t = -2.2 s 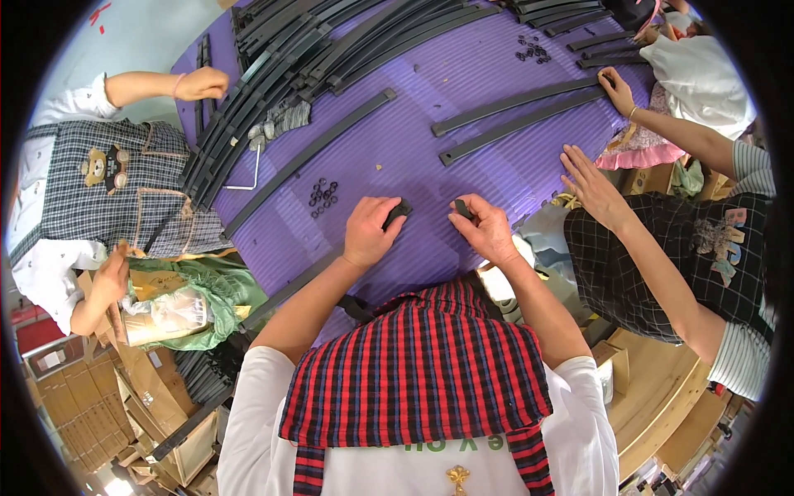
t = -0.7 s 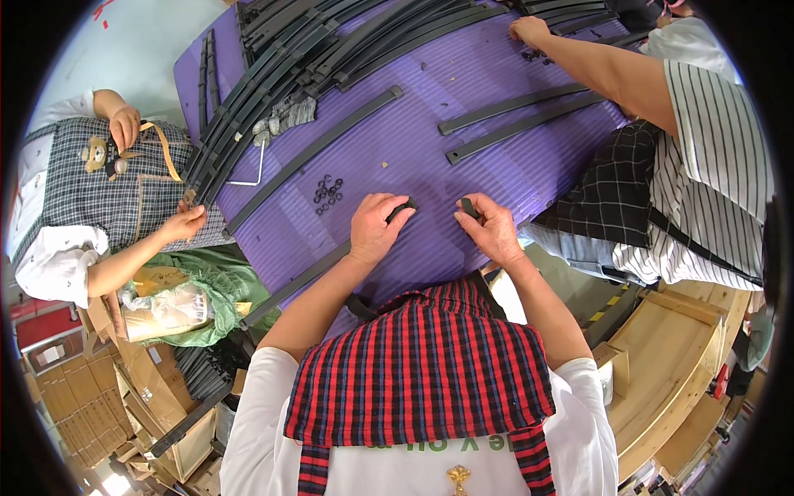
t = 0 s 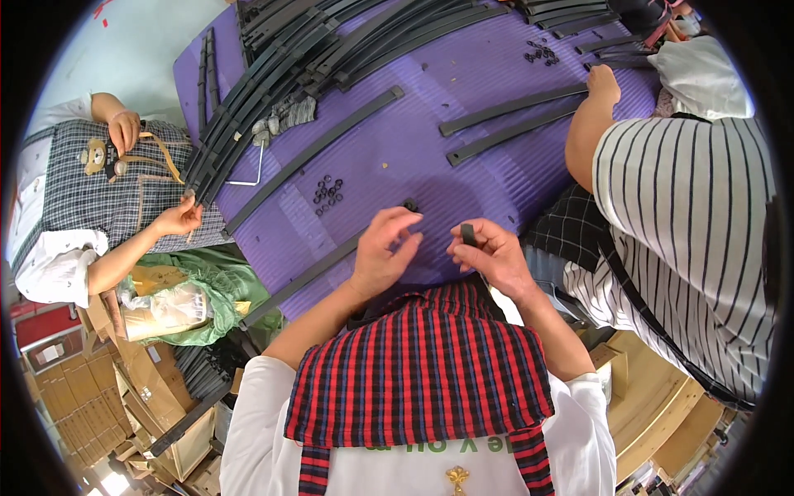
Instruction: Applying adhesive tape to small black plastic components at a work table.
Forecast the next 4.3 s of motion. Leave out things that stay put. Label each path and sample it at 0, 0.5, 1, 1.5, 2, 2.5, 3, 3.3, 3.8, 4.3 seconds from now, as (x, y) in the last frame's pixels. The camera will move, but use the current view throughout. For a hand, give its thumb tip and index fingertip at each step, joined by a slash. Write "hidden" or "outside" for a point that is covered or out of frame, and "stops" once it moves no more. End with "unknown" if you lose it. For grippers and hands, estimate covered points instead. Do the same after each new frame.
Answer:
black adhesive tape with yellow backing: (468, 233) (456, 256) (445, 265) (457, 266) (438, 249) (431, 250) (409, 212) stops
left hand: (418, 237)/(417, 213) (448, 252)/(452, 244) (424, 266)/(431, 240) (446, 272)/(446, 266) (418, 243)/(413, 223) (422, 245)/(419, 238) (399, 200)/(393, 197) stops
right hand: (459, 243)/(456, 230) (452, 271)/(442, 252) (438, 277)/(437, 246) (449, 279)/(453, 239) (445, 261)/(443, 261) (437, 255)/(439, 265) (417, 221)/(422, 233) stops

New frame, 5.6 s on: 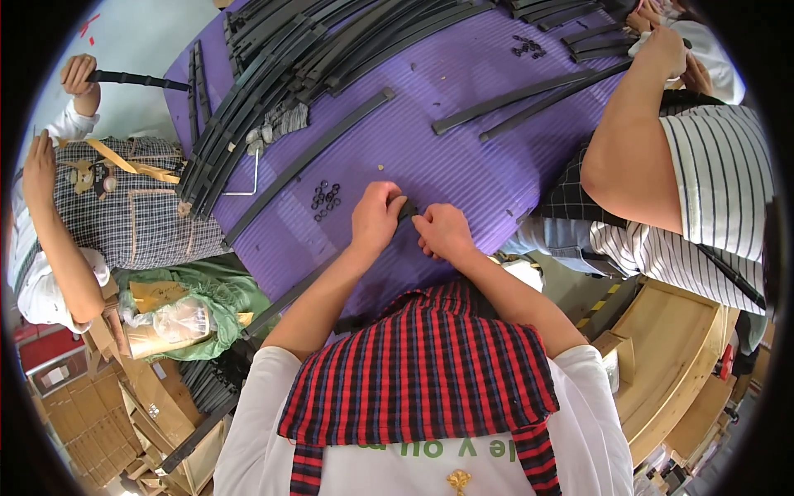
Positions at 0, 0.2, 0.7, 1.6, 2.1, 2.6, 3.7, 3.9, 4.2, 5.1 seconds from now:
long black plastic strip: (323, 269) (325, 267) (319, 267) (303, 298) (302, 300) (312, 304) (329, 298) (329, 295) (332, 292) (341, 292)
black adhesive tape with yellow backing: (412, 212) (412, 209) (407, 206) (404, 240) (418, 241) (419, 244) (461, 264) (456, 264) (454, 259) (465, 267)
left hand: (402, 199)/(396, 196) (402, 206)/(401, 199) (399, 212)/(393, 193) (412, 249)/(401, 223) (421, 262)/(407, 234) (419, 265)/(409, 239) (453, 281)/(440, 256) (449, 277)/(438, 258) (449, 272)/(429, 255) (430, 291)/(407, 273)
right hand: (417, 218)/(423, 232) (417, 217)/(423, 230) (414, 217)/(418, 227) (412, 263)/(407, 218) (426, 266)/(425, 258) (421, 264)/(412, 248) (450, 272)/(454, 260) (433, 276)/(445, 260) (431, 272)/(444, 255) (448, 275)/(455, 268)

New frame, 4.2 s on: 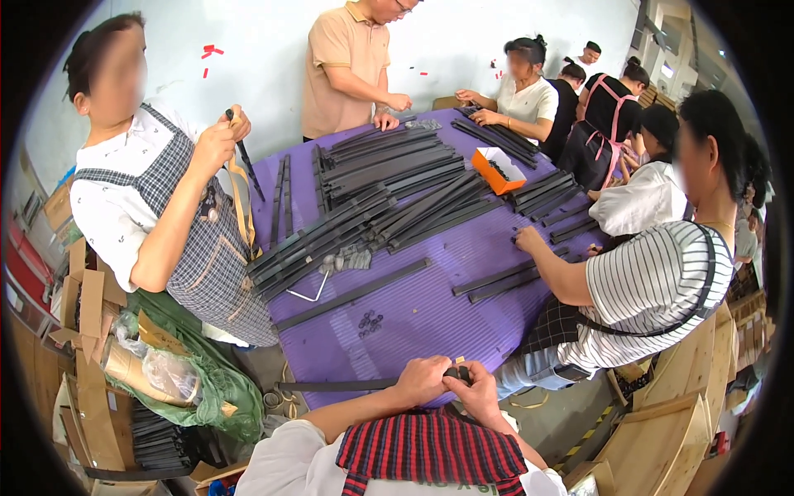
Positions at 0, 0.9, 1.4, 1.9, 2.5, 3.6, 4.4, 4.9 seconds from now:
long black plastic strip: (370, 384) (370, 391) (363, 385) (361, 386) (360, 382) (367, 391) (360, 403) (350, 404)
black adhesive tape with yellow backing: (463, 372) (470, 377) (471, 361) (469, 351) (467, 350) (469, 373) (461, 389) (456, 400)
left hand: (458, 380)/(445, 370) (441, 397)/(423, 386) (442, 376)/(422, 374) (429, 374)/(410, 373) (426, 369)/(406, 369) (441, 390)/(424, 385) (420, 400)/(401, 402) (414, 410)/(400, 412)
right hand: (446, 379)/(455, 370) (458, 382)/(462, 379) (460, 363)/(464, 357) (460, 353)/(462, 350) (453, 354)/(457, 348) (459, 383)/(460, 372) (442, 406)/(445, 379) (433, 420)/(439, 391)

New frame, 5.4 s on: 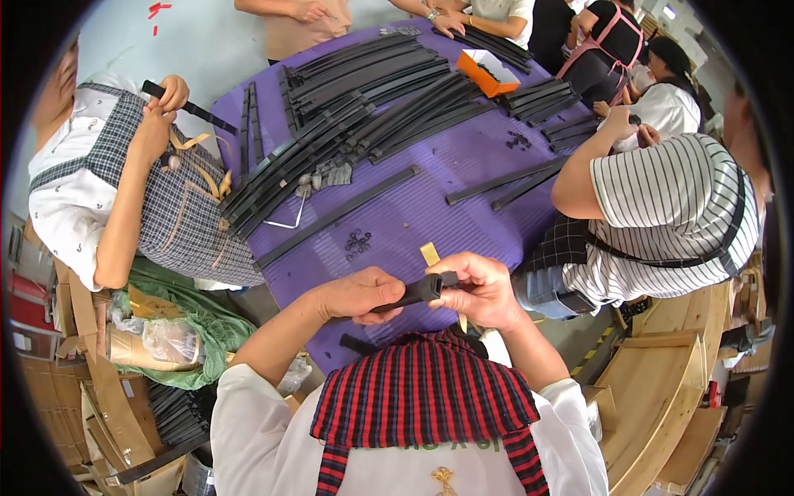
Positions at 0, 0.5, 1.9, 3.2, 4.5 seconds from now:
long black plastic strip: (378, 306) (385, 315) (424, 294) (431, 295) (426, 306)
black adhesive tape with yellow backing: (445, 277) (453, 292) (479, 283) (484, 282) (484, 292)
left hand: (405, 284)/(386, 320) (409, 295)/(388, 329) (434, 305)/(431, 291) (436, 306)/(433, 290) (435, 316)/(432, 303)
right hand: (434, 308)/(431, 273) (441, 316)/(439, 287) (457, 288)/(471, 281) (463, 287)/(481, 283) (462, 306)/(481, 295)

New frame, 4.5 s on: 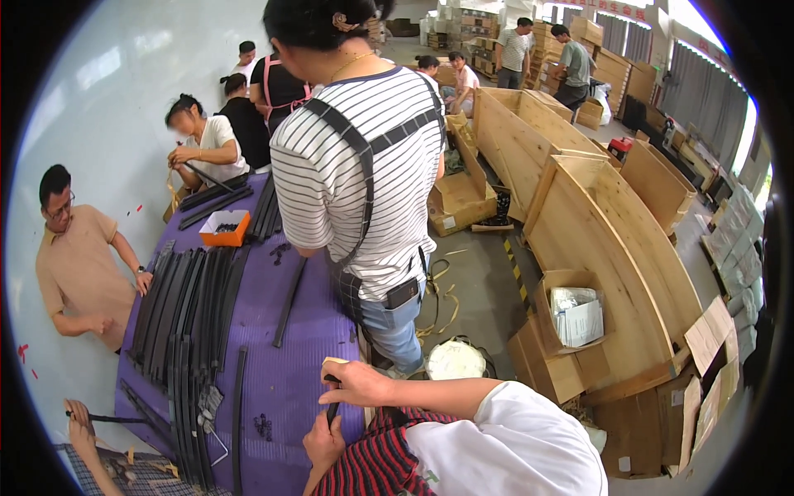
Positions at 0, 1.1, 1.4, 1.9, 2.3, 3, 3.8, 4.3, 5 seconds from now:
long black plastic strip: (330, 417) (316, 441) (307, 467) (282, 446) (251, 431) (255, 422) stops
black adhesive tape with yellow backing: (330, 377) (307, 390) (309, 390) (347, 355) (376, 383) (387, 413) (381, 402) (357, 377) (320, 348)
left hand: (337, 418)/(327, 413) (304, 418)/(322, 441) (304, 420)/(323, 437) (285, 443)/(274, 444) (255, 420)/(243, 418) (257, 412)/(246, 408) (254, 405)/(252, 403) (257, 413)/(248, 402) (256, 425)/(246, 413)
right hand: (328, 399)/(331, 381) (320, 420)/(306, 396) (325, 421)/(311, 394) (342, 367)/(344, 359) (373, 397)/(374, 390) (391, 428)/(384, 421) (389, 416)/(388, 405) (361, 385)/(358, 380) (312, 356)/(314, 354)

